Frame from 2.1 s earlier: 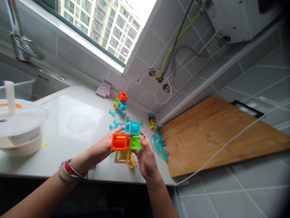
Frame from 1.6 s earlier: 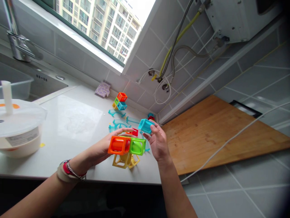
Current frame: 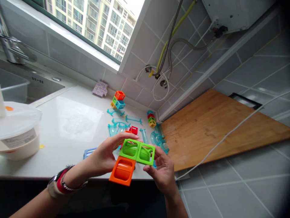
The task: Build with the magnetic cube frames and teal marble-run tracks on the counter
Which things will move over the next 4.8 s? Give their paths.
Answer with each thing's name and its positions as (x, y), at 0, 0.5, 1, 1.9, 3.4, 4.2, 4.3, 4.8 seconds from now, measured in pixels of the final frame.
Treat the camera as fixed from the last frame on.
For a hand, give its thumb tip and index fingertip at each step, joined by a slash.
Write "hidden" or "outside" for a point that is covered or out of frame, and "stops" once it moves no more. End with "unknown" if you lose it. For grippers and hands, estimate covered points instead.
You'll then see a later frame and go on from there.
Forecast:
pair of green cube frames: (138, 151) (138, 151) (140, 143) (144, 147) (163, 209) hidden hidden hidden
orange and yellow cube frame pair: (123, 170) (123, 168) (127, 154) (129, 158) (144, 157) (173, 197) (176, 204) outside
left hand: (133, 166)/(137, 141) (132, 166)/(138, 137) (137, 153)/(137, 131) (138, 158)/(143, 146) (140, 157)/(156, 153) (172, 213)/(181, 212) outside outside
right hand: (143, 167)/(148, 147) (144, 168)/(145, 148) (140, 154)/(141, 140) (156, 175)/(159, 142) (157, 192)/(154, 192) unknown

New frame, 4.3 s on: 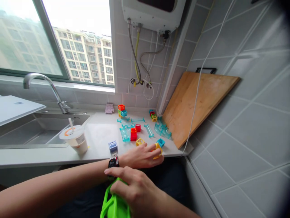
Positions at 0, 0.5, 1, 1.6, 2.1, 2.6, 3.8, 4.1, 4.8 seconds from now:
pair of green cube frames: (115, 203) outside (137, 207) (156, 177) (159, 173) (160, 171) (156, 167) (157, 169) (149, 154)
orange and yellow cube frame pair: (157, 151) (158, 159) (148, 152) (132, 142) (121, 131) (118, 130) (116, 137) (114, 136) (114, 136)
left hand: (156, 158)/(162, 158) (156, 167)/(163, 165) (146, 159)/(152, 157) (130, 146)/(136, 146) (119, 134)/(126, 132) (117, 132)/(123, 131) (114, 133)/(124, 131) (113, 137)/(119, 127) (142, 167)/(146, 142)
right hand: (112, 217)/(110, 197) outside/(106, 217) (132, 214)/(133, 199) (151, 173)/(150, 168) (154, 167)/(153, 164) (156, 165)/(154, 164) (153, 161)/(151, 161) (153, 163)/(152, 162) (150, 148)/(148, 147)

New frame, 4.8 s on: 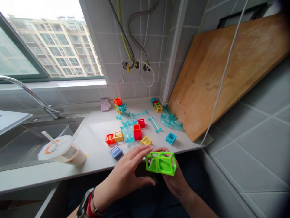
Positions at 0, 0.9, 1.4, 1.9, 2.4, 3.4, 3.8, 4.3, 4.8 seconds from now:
pair of green cube frames: (161, 163) (132, 125) (134, 126) (136, 128) (137, 129) (114, 123) (109, 124) (110, 127) (109, 129)
left hand: (154, 184)/(154, 149) (130, 127)/(130, 123) (132, 128)/(131, 124) (132, 129)/(132, 125) (132, 130)/(132, 125) (111, 124)/(112, 122) (105, 125)/(107, 121) (106, 127)/(109, 123) (104, 127)/(110, 124)
right hand: (161, 156)/(157, 152) (132, 128)/(133, 124) (136, 129)/(136, 126) (135, 134)/(137, 128) (141, 128)/(136, 126) (153, 109)/(154, 110) (144, 118)/(142, 116) (136, 132)/(136, 132) (138, 132)/(140, 131)

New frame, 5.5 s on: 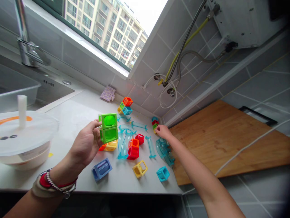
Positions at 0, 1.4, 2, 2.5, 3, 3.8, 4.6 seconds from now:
pair of green cube frames: (109, 128) (115, 133) (120, 132) (131, 141) (128, 144) (124, 147) (126, 151)
single green cube frame: (155, 127) (158, 129) (161, 129) (156, 140) (154, 138) (149, 143) (142, 142)
single yellow cube frame: (155, 131) (161, 133) (165, 138) (159, 153) (152, 151) (150, 157) (145, 158)
left hand: (104, 123)/(111, 121) (113, 128)/(115, 127) (117, 127)/(119, 123) (132, 140)/(133, 131) (131, 138)/(133, 132) (131, 139)/(132, 133) (136, 144)/(133, 136)
right hand: (155, 130)/(156, 131) (156, 128)/(157, 125) (160, 126)/(156, 129) (159, 137)/(151, 134) (153, 138)/(148, 139) (155, 140)/(151, 141) (145, 146)/(148, 143)

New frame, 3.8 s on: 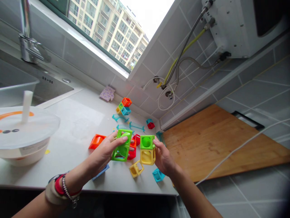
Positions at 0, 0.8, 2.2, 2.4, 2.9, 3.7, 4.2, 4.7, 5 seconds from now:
pair of green cube frames: (122, 145) (124, 150) (118, 145) (119, 144) (120, 145) (124, 152) (131, 167) (132, 169) (135, 172)
single green cube frame: (147, 142) (140, 141) (133, 137) (133, 134) (134, 135) (140, 144) (150, 164) (151, 165) (151, 166)
single yellow cube frame: (147, 156) (142, 156) (154, 163) (162, 158) (150, 165) stops
left hand: (130, 137)/(130, 132) (134, 143)/(132, 136) (130, 139)/(132, 134) (129, 138)/(132, 132) (130, 140)/(134, 133) (136, 149)/(138, 143) (145, 167)/(144, 157) (145, 168)/(144, 160) (142, 153)/(148, 163)
right hand: (153, 140)/(149, 141) (143, 144)/(145, 143) (150, 153)/(150, 146) (161, 148)/(160, 146) (146, 157)/(148, 157) (151, 155)/(151, 152) (147, 175)/(150, 154) (148, 175)/(150, 155) (153, 186)/(165, 157)

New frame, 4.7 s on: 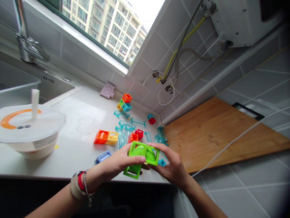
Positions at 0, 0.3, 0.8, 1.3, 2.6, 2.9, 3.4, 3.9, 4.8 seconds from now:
pair of green cube frames: (135, 159) (137, 162) (132, 148) (108, 128) (110, 139) (111, 147) (114, 158) (114, 157) (118, 162)
single green cube frame: (152, 156) (152, 157) (140, 134) (111, 112) (124, 134) (126, 148) (128, 161) (129, 158) (134, 162)
orange and light blue cube frame pair: (127, 102) (127, 102) (127, 102) (127, 102) (141, 108) (142, 120) (131, 131) (130, 127) (135, 121)
green and yellow cube frame pair: (121, 105) (121, 105) (121, 105) (121, 105) (131, 113) (131, 130) (125, 140) (124, 139) (136, 138)
left hand: (147, 158)/(146, 152) (143, 145)/(150, 154) (130, 131)/(140, 144) (102, 117)/(118, 123) (115, 122)/(120, 124) (127, 134)/(125, 140) (132, 142)/(134, 139) (132, 140)/(132, 138) (135, 142)/(137, 132)
right hand: (150, 165)/(151, 147) (155, 174)/(166, 148) (173, 186)/(171, 177) (140, 122)/(140, 119) (139, 112)/(140, 107) (141, 130)/(138, 115) (136, 141)/(127, 125) (132, 137)/(127, 123) (133, 129)/(133, 117)

